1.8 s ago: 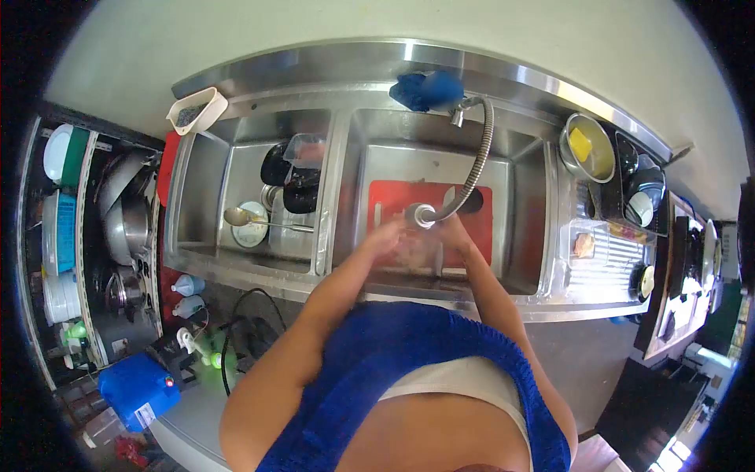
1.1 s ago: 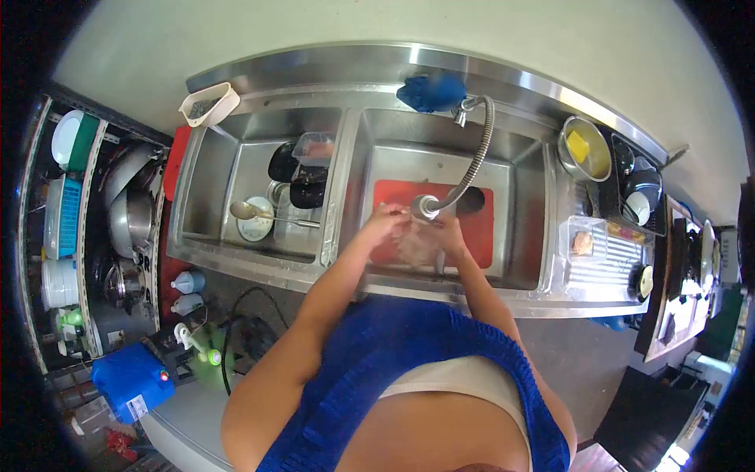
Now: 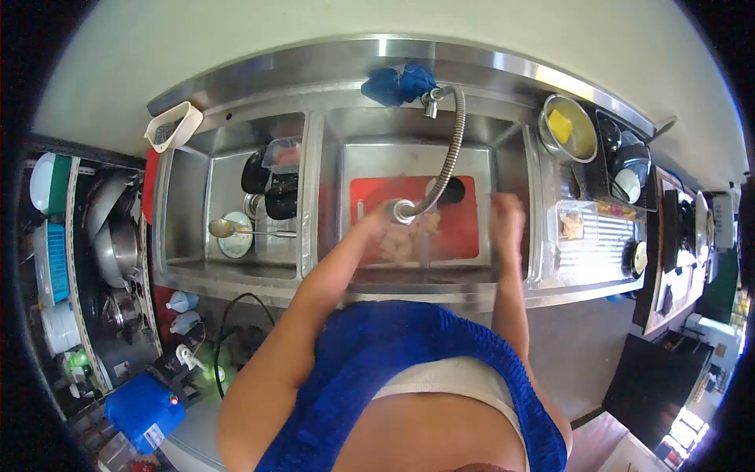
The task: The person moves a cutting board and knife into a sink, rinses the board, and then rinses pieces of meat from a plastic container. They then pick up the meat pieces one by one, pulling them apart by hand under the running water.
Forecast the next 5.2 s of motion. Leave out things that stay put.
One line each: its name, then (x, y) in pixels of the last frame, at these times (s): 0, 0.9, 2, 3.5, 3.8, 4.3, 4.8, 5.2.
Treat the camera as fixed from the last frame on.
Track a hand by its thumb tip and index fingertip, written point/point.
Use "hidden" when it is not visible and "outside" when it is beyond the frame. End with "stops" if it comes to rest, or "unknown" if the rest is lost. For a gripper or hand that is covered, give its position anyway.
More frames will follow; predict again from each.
pale raw meat strip: hidden hidden (436, 251) (510, 231) (509, 228) (507, 240) (514, 237) (516, 235)
left hand: (410, 205)/(418, 208) (388, 213)/(388, 209) (426, 256)/(430, 245) (514, 234)/(512, 229) (515, 227)/(507, 224) (516, 237)/(511, 229) (518, 238)/(512, 235) (523, 238)/(512, 231)
right hand: (496, 203)/(494, 193) (411, 227)/(406, 214) (452, 248)/(446, 243) (529, 234)/(533, 226) (520, 240)/(523, 235) (518, 239)/(523, 244) stops

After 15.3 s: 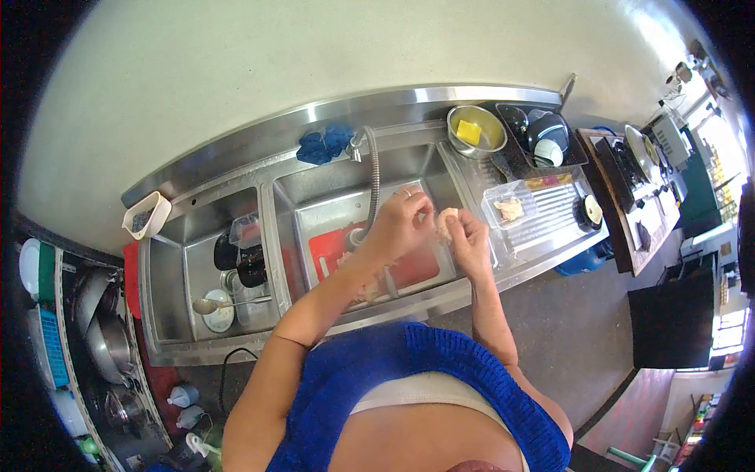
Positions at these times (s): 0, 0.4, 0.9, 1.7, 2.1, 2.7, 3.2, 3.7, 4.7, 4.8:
left hand: (428, 210)/(423, 208) (434, 219)/(432, 214) (433, 213)/(432, 208) (434, 224)/(443, 215) (432, 223)/(435, 213) (432, 222)/(432, 216) (435, 211)/(431, 206) (428, 211)/(425, 205) (428, 222)/(425, 217) (428, 222)/(424, 218)
right hand: (449, 213)/(444, 221) (450, 211)/(443, 219) (449, 215)/(441, 218) (440, 224)/(436, 221) stops

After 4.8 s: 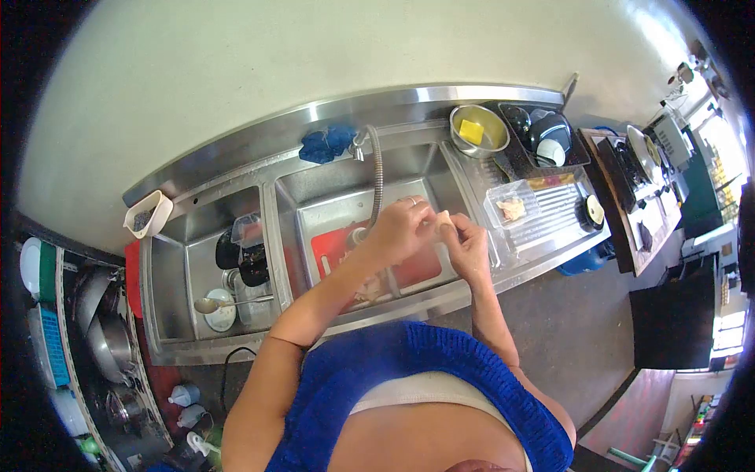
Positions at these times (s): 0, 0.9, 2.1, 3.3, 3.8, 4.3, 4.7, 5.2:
left hand: (432, 221)/(428, 217) (433, 221)/(427, 217) (425, 209)/(419, 205) (440, 219)/(434, 222) stops
right hand: (444, 223)/(442, 223) (446, 224)/(441, 225) (441, 219)/(441, 225) (451, 225)/(454, 218) stops

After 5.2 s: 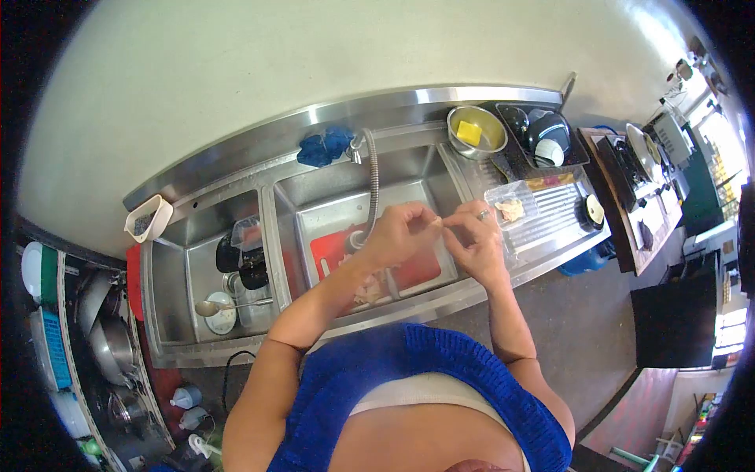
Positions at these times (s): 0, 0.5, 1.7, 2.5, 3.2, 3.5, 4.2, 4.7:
left hand: (436, 222)/(434, 225) (439, 227)/(432, 225) stops

